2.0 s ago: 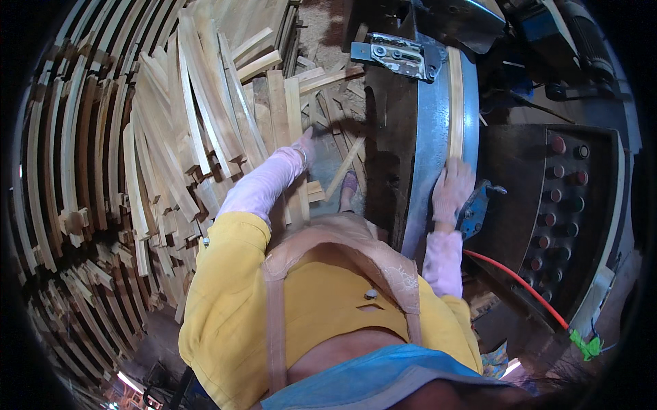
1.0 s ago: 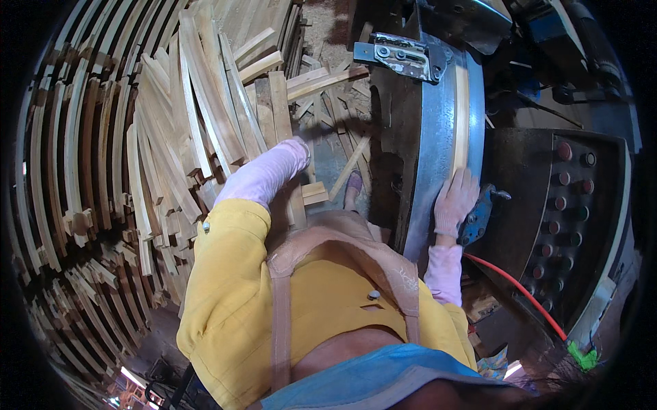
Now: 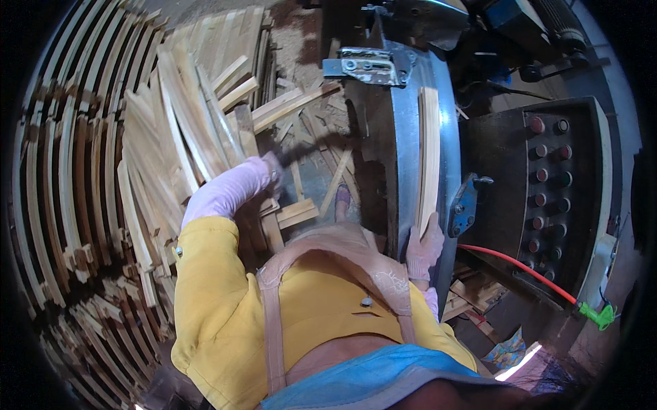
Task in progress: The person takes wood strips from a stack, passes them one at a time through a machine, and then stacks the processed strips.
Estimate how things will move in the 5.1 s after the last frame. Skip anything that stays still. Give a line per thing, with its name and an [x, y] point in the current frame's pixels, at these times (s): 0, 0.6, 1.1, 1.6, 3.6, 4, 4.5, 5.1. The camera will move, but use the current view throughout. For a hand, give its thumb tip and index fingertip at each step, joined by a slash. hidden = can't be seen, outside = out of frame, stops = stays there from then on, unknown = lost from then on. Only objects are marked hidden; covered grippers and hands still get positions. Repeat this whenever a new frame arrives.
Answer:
pale wood strip: [423, 159] [438, 89] [438, 89] hidden hidden hidden hidden hidden
pale wood strip: [431, 159] [447, 86] [450, 96] [431, 165] hidden hidden hidden hidden
pale wood strip: [251, 164] [252, 163] [258, 149] [293, 124] [448, 106] [447, 135] [428, 117] [468, 83]
pale wood strip: hidden hidden hidden hidden [453, 105] [428, 126] [434, 116] [440, 105]
left hand: [276, 195]/[275, 184] [272, 171]/[269, 162] [261, 176]/[263, 173] [316, 134]/[305, 122] [363, 135]/[356, 116] [343, 162]/[336, 148] [363, 174]/[358, 157] [328, 162]/[324, 143]
right hand: [417, 227]/[437, 212] [429, 161]/[449, 146] [426, 131]/[446, 123] [422, 226]/[434, 217] [429, 170]/[449, 160] [424, 211]/[444, 200] [417, 191]/[443, 179] [434, 156]/[458, 153]

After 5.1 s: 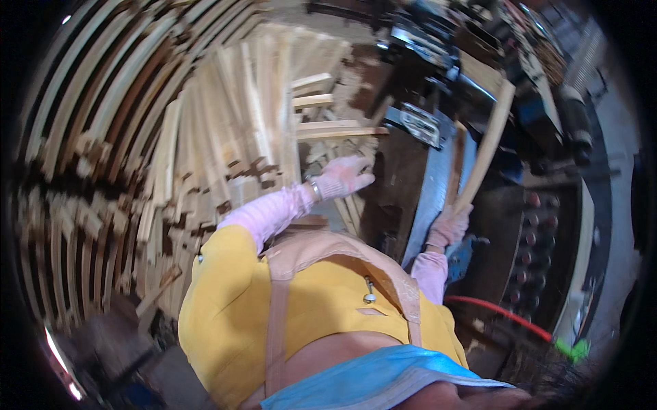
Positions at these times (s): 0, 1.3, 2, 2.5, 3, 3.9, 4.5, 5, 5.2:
pale wood strip: [485, 149] [457, 157] hidden hidden hidden hidden hidden hidden hidden
pale wood strip: hidden [288, 104] [442, 206] [451, 147] hidden hidden hidden hidden hidden
pale wood strip: hidden [282, 93] [444, 224] [468, 148] [446, 174] hidden hidden hidden hidden
pale wood strip: hidden hidden [304, 102] [292, 105] [290, 116] [445, 191] [453, 138] [459, 118] hidden
pale wood strip: hidden hidden hidden hidden hidden [165, 155] [157, 169] [237, 78] [358, 93]
pale wood strip: hidden hidden hidden hidden hidden hidden hidden [227, 98] [327, 102]
pale wood strip: hidden hidden hidden hidden hidden [173, 151] [164, 164] [234, 96] [336, 103]
left hand: [368, 178]/[366, 164] [285, 89]/[277, 81] [319, 126]/[303, 102] [301, 118]/[297, 103] [293, 119]/[289, 114] [178, 161]/[148, 153] [164, 193]/[149, 191] [271, 144]/[268, 134] [343, 152]/[348, 138]
right hand: [443, 205]/[464, 206] [420, 166]/[426, 161] [411, 278]/[435, 272] [438, 206]/[454, 203] [432, 232]/[446, 226] [435, 241]/[444, 230] [447, 161]/[450, 157] [298, 175]/[301, 138] [355, 187]/[376, 160]

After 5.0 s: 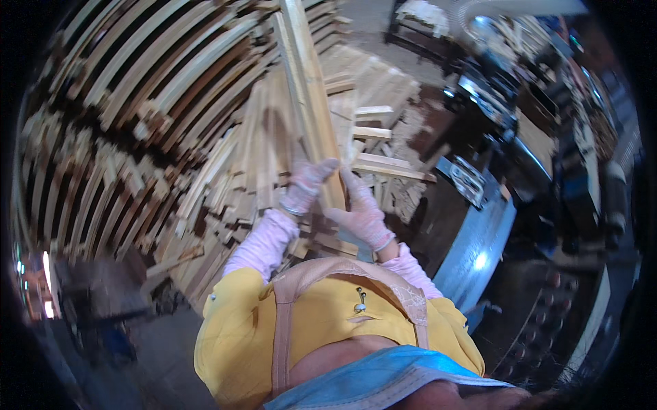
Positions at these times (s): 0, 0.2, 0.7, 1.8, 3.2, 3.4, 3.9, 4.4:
pale wood strip: [314, 97] [420, 144] [491, 226] hidden hidden hidden hidden hidden
pale wood strip: [300, 113] [390, 144] [401, 150] [457, 277] hidden hidden hidden hidden
pale wood strip: [307, 113] [398, 147] [409, 157] [472, 295] hidden hidden hidden hidden
pale wood strip: hidden hidden hidden hidden [302, 109] [367, 135] [470, 262] [494, 209]
pale wood strip: hidden hidden hidden hidden [319, 112] [379, 136] [478, 267] [512, 204]
left hand: [328, 168]/[328, 158] [392, 195]/[401, 183] [406, 198]/[409, 192] [349, 211]/[350, 196] [304, 139]/[300, 118] [375, 140]/[370, 115] [379, 187]/[377, 162] [298, 139]/[285, 111]
right hand: [344, 204]/[357, 170] [393, 231]/[419, 212] [467, 264]/[475, 261] [426, 328]/[442, 335] [478, 230]/[485, 229] [407, 211]/[427, 189] [430, 315]/[452, 317] [471, 256]/[492, 254]

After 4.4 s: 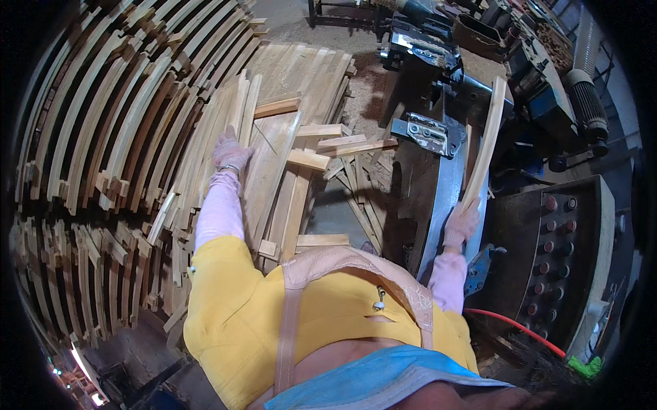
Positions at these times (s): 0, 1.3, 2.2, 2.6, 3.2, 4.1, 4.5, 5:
pale wood strip: [244, 123] [454, 164] [462, 196] [474, 181] [475, 145] hidden hidden hidden
pale wood strip: hidden hidden hidden [239, 118] [425, 124] [458, 220] hidden hidden
pale wood strip: hidden hidden hidden [248, 118] [435, 146] [471, 237] [483, 139] [460, 204]
left hand: [250, 150]/[229, 127] [443, 203]/[438, 184] [258, 143]/[242, 130] [235, 151]/[228, 149] [416, 175]/[419, 168] [361, 197]/[360, 189] [298, 129]/[284, 111] [219, 153]/[208, 145]
right hand: [459, 207]/[479, 199] [408, 240]/[441, 221] [445, 252]/[462, 245] [454, 224]/[471, 217] [397, 220]/[425, 197] [435, 285]/[449, 283] [459, 215]/[467, 215] [442, 270]/[451, 264]

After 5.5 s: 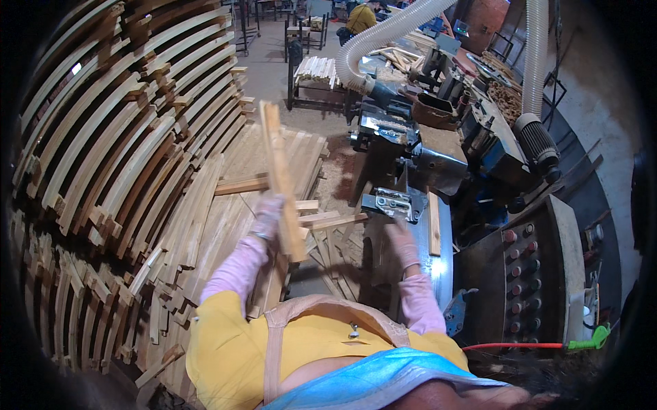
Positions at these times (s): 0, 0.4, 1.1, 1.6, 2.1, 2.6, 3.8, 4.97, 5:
tan wood strip: [281, 179] [426, 255] [440, 223] [431, 236] [431, 209] hidden hidden hidden hidden
pale wood strip: hidden hidden hidden [206, 195] [344, 188] [431, 251] hidden hidden hidden
pale wood strip: hidden hidden hidden hidden [327, 197] [332, 222] [436, 226] hidden hidden
pale wood strip: hidden hidden hidden [201, 194] [338, 186] [347, 201] [459, 213] [428, 221] [428, 221]
pale wood strip: hidden hidden hidden hidden hidden hidden hidden [238, 181] [255, 179]
left hand: [284, 200]/[283, 202] [376, 259]/[377, 251] [241, 208]/[233, 194] [204, 222]/[192, 206] [344, 203]/[345, 203] [353, 223]/[352, 224] [363, 232]/[355, 218] [241, 228]/[243, 221] [259, 218]/[263, 216]
right hand: [387, 237]/[396, 225] [407, 319]/[426, 308] [435, 288]/[447, 284] [427, 282]/[438, 274] [351, 254]/[364, 232] [422, 302]/[434, 293] [434, 275]/[450, 265] [404, 234]/[409, 225] [387, 230]/[391, 219]

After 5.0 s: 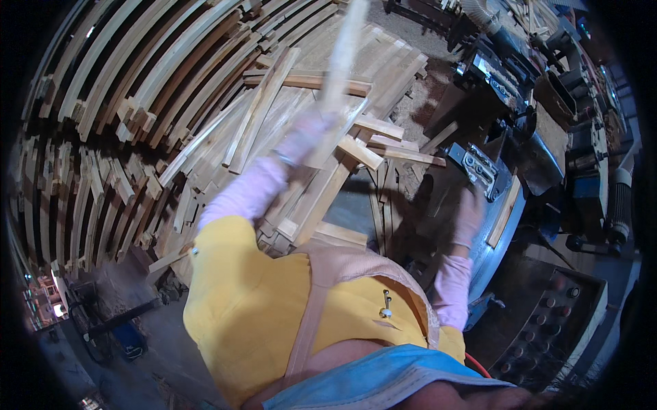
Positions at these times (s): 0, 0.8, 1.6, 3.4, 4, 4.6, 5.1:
pale wood strip: [337, 80] [506, 208] hidden hidden hidden hidden hidden
pale wood strip: [254, 108] [269, 109] [483, 254] hidden hidden hidden hidden
pale wood strip: [264, 111] [279, 114] [495, 268] hidden hidden hidden hidden
brown wood strip: [308, 83] [308, 83] [308, 83] [436, 187] [533, 238] [459, 267] [485, 227]
pale wood strips: hidden hidden hidden hidden hidden [304, 144] [357, 127]
left hand: [329, 128]/[334, 125] [277, 116]/[269, 117] [389, 161]/[386, 144] [505, 45]/[506, 49] [363, 152]/[356, 122] [306, 168]/[304, 138] [367, 122]/[369, 117]
right hand: [462, 197]/[470, 186] [488, 237]/[492, 236] [441, 302]/[463, 306] [412, 243]/[450, 224] [478, 263]/[498, 275] [428, 310]/[445, 311] [486, 234]/[488, 239]

